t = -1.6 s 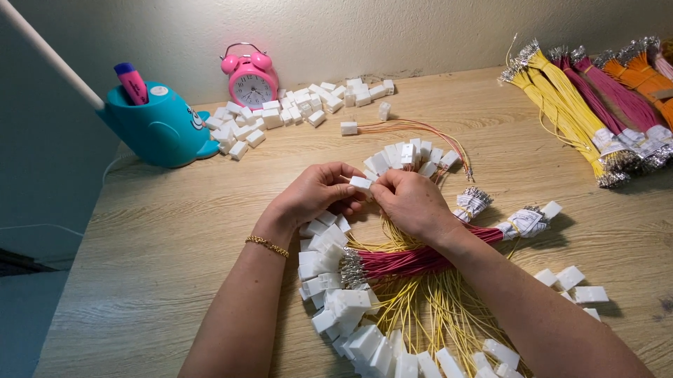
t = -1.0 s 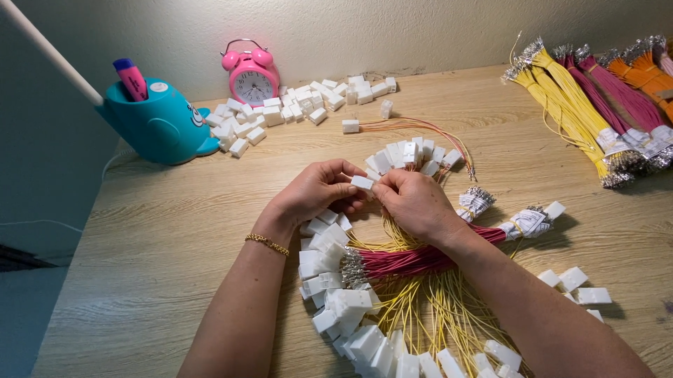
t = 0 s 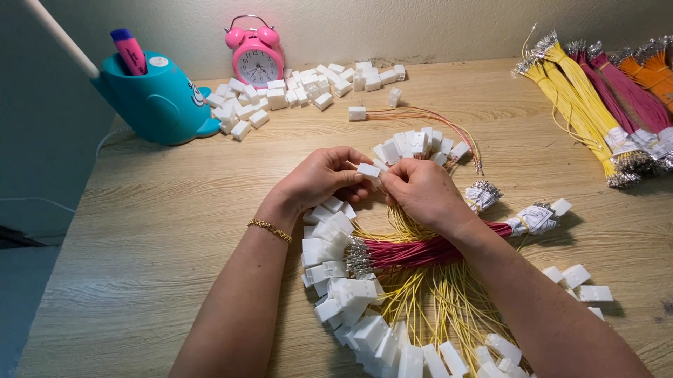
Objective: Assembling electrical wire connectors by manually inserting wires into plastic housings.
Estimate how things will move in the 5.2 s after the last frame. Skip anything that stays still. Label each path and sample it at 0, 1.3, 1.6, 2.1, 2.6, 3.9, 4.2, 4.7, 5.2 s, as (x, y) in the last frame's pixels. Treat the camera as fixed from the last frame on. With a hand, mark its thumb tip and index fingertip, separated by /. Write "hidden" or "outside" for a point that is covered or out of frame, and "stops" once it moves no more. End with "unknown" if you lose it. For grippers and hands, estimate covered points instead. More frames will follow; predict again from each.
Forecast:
white plastic connector housing: (368, 170) (385, 173) (385, 173) (385, 173) (385, 173) (385, 173) (385, 173) (385, 173) hidden
left hand: (365, 179)/(372, 165) (361, 166)/(373, 151) (367, 179)/(375, 160) (367, 185)/(375, 172) stops
right hand: (384, 179)/(384, 188) (380, 202)/(384, 216) (381, 201)/(385, 212) (391, 216)/(390, 224) (384, 239)/(385, 243) (394, 205)/(394, 212) (395, 210)/(395, 219) (394, 203)/(395, 210) (392, 202)/(392, 209)

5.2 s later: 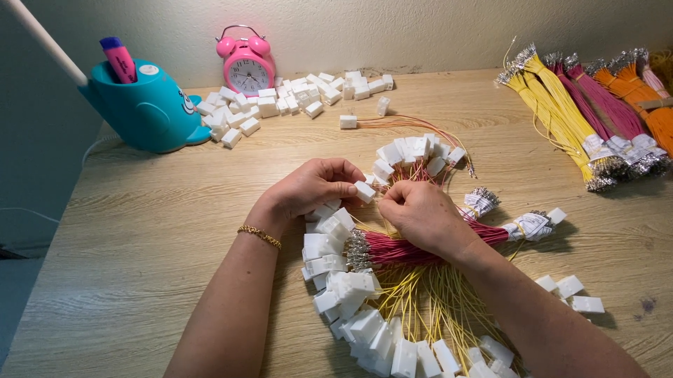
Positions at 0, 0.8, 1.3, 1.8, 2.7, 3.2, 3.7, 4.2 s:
right hand: (382, 207)/(382, 214) (381, 202)/(383, 207) (381, 199)/(380, 204) (384, 201)/(383, 206) (381, 197)/(382, 203) (380, 194)/(380, 200) stops

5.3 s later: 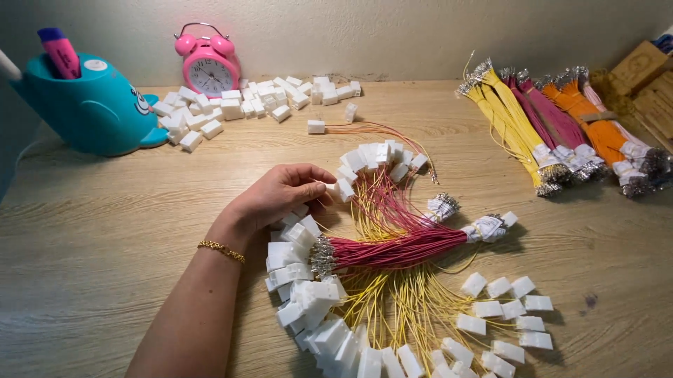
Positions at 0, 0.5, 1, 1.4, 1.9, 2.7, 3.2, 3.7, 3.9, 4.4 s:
white plastic connector housing: hidden hidden hidden hidden (311, 192) (322, 184) stops
left hand: (326, 187)/(336, 180) (316, 172)/(328, 172) (313, 167)/(327, 175) (312, 162)/(328, 170) (307, 154)/(330, 172) (318, 177)/(327, 174) stops

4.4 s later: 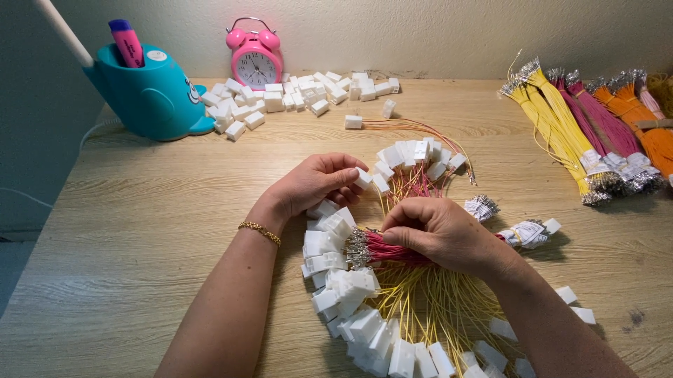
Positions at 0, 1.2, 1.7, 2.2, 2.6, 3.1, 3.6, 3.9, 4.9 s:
left hand: (358, 173)/(367, 170) (360, 180)/(369, 169) (361, 180)/(367, 171) (363, 182)/(371, 172) (362, 182)/(370, 175) (363, 185)/(373, 177) (360, 187)/(370, 178) (362, 188)/(372, 178) (367, 194)/(375, 182)
right hand: (382, 237)/(381, 239) (388, 194)/(385, 204) (388, 220)/(378, 222) (389, 194)/(382, 201) (387, 197)/(380, 206) (392, 199)/(390, 209) (400, 201)/(394, 210) (394, 203)/(391, 214) (383, 195)/(381, 209)

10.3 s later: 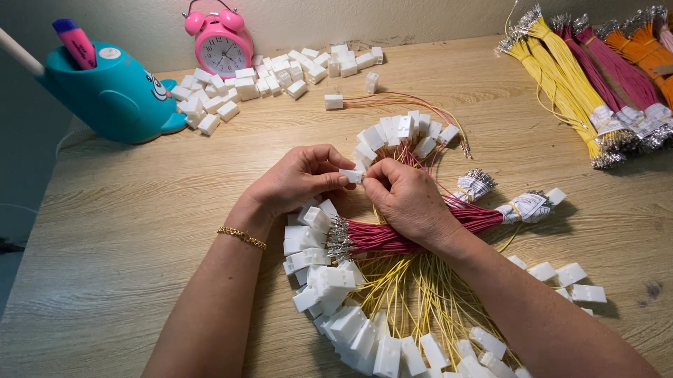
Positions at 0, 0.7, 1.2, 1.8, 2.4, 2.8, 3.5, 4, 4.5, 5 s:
white plastic connector housing: (350, 176) (363, 172) (363, 172) (363, 172) (363, 172) (363, 172) (363, 172) (363, 172) (363, 172) hidden
bundle of red wires: (404, 237) (404, 237) (404, 237) (404, 237) (409, 223) (420, 217) (421, 204) (390, 204) (388, 207) (394, 193)
left hand: (350, 181)/(354, 167) (342, 164)/(350, 155) (341, 174)/(360, 159) (338, 177)/(360, 161) (343, 177)/(361, 159) (349, 177)/(361, 174) (349, 194)/(362, 175) (345, 203)/(362, 179) stops
right hand: (367, 182)/(364, 185) (401, 163)/(407, 162) (350, 186)/(350, 196) (339, 205)/(348, 218) (381, 244)/(377, 238) (384, 228)/(384, 226) (381, 214)/(378, 213) (389, 229)/(389, 225) (396, 225)/(385, 221) (395, 207)/(401, 213)

